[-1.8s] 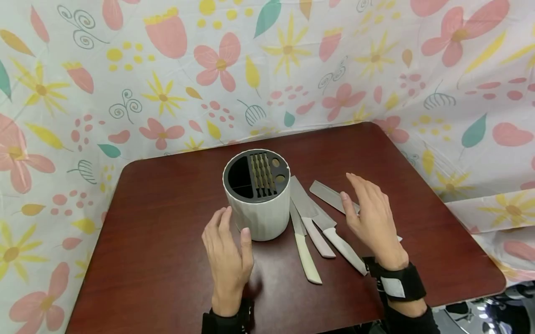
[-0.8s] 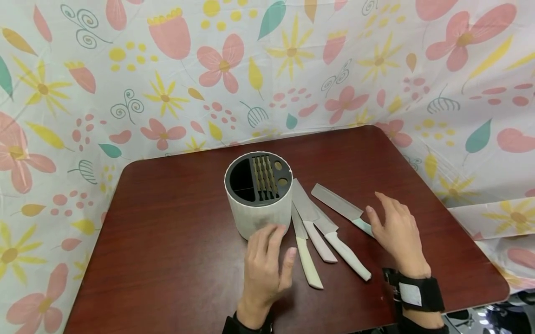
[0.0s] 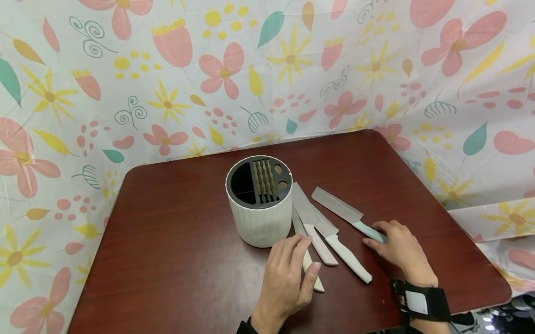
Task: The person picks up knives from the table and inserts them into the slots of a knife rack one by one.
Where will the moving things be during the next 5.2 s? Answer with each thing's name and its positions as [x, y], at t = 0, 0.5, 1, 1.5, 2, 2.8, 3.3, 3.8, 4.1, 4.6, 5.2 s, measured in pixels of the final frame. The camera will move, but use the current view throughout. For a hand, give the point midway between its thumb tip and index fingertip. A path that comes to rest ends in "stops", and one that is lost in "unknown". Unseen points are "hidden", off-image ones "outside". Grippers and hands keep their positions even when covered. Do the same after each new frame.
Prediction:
knife with light blue handle: [353, 219] [355, 222] [357, 222] [354, 214] [357, 204] [358, 192] [361, 186] [365, 183] [371, 184] [370, 184] [362, 183]
left hand: [323, 250] [326, 252] [327, 254] [327, 252] [327, 251] [324, 248] [321, 246] [316, 244] [315, 245] [314, 240] [321, 235]
right hand: [377, 236] [383, 241] [384, 238] [383, 228] [392, 208] [388, 188] [388, 183] [389, 175] [391, 171] [382, 165] [367, 168]

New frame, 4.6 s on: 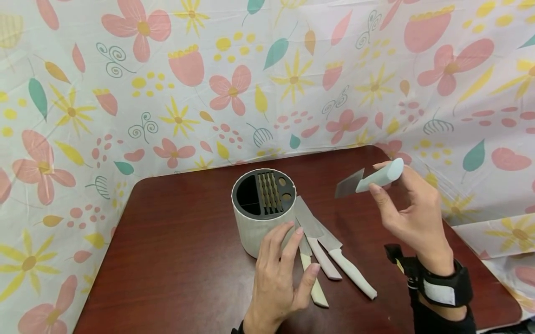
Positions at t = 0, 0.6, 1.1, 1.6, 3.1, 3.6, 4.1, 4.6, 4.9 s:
knife with light blue handle: [361, 185] [350, 185] [334, 192] [326, 195] [311, 206] [317, 210] [324, 217] [320, 220] [317, 221]
left hand: [316, 247] [323, 241] [318, 235] [320, 230] [317, 223] [324, 226] [331, 232] [328, 236] [326, 236]
right hand: [380, 176] [365, 178] [345, 188] [333, 195] [316, 208] [324, 217] [328, 224] [320, 228] [319, 229]

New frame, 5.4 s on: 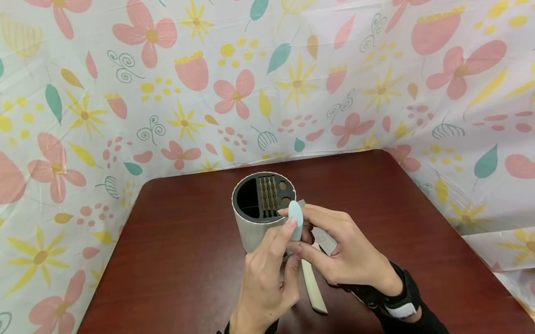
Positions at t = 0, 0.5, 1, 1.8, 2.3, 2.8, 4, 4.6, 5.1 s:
knife with light blue handle: [295, 231] [285, 242] [280, 244] [271, 240] [267, 238] [263, 232] [242, 214] [235, 186] [238, 175]
left hand: [304, 237] [298, 235] [293, 235] [281, 231] [279, 228] [273, 224] [250, 211] [239, 177] [240, 163]
right hand: [296, 235] [301, 207] [293, 182] [287, 182] stops

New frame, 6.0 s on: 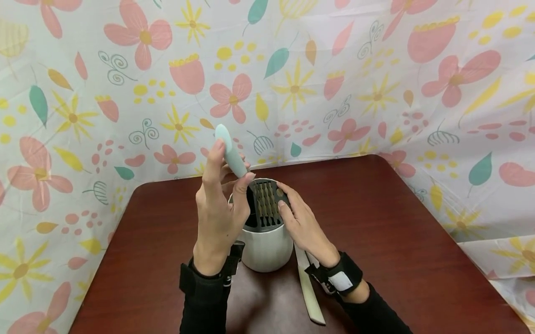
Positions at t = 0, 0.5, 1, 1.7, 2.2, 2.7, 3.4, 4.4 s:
knife with light blue handle: [242, 174] [246, 172] [249, 172] [251, 176] [253, 177] [253, 179] [257, 184] [258, 187]
left hand: [246, 159] [252, 158] [254, 160] [257, 164] [260, 165] [261, 167] [266, 172] [268, 174]

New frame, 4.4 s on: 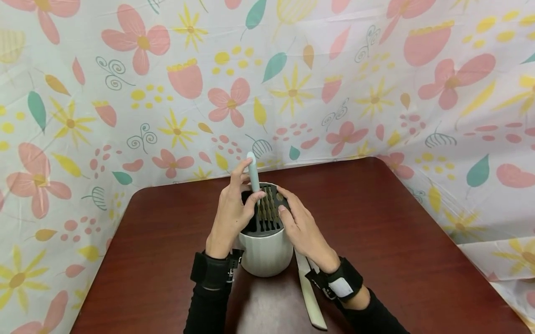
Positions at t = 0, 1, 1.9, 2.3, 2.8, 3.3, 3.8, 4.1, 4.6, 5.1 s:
left hand: [267, 178] [262, 171] [262, 171] [262, 171] [258, 169] [257, 172] [263, 187] [274, 205] [285, 227] [294, 246]
right hand: [287, 196] [287, 195] [286, 195] [285, 195] [285, 194] [292, 184] [297, 193] [301, 207] [309, 221] [315, 234]

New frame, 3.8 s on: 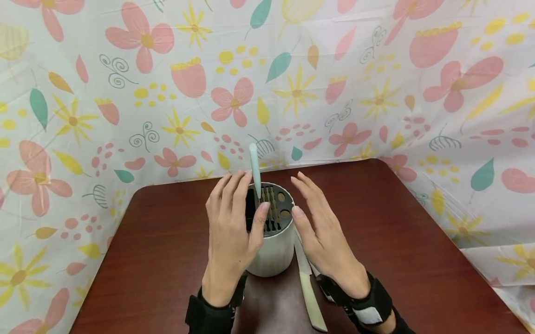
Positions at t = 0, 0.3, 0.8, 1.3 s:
left hand: [267, 188] [278, 207] [289, 229] [297, 248]
right hand: [301, 194] [305, 209] [313, 223] [319, 237]

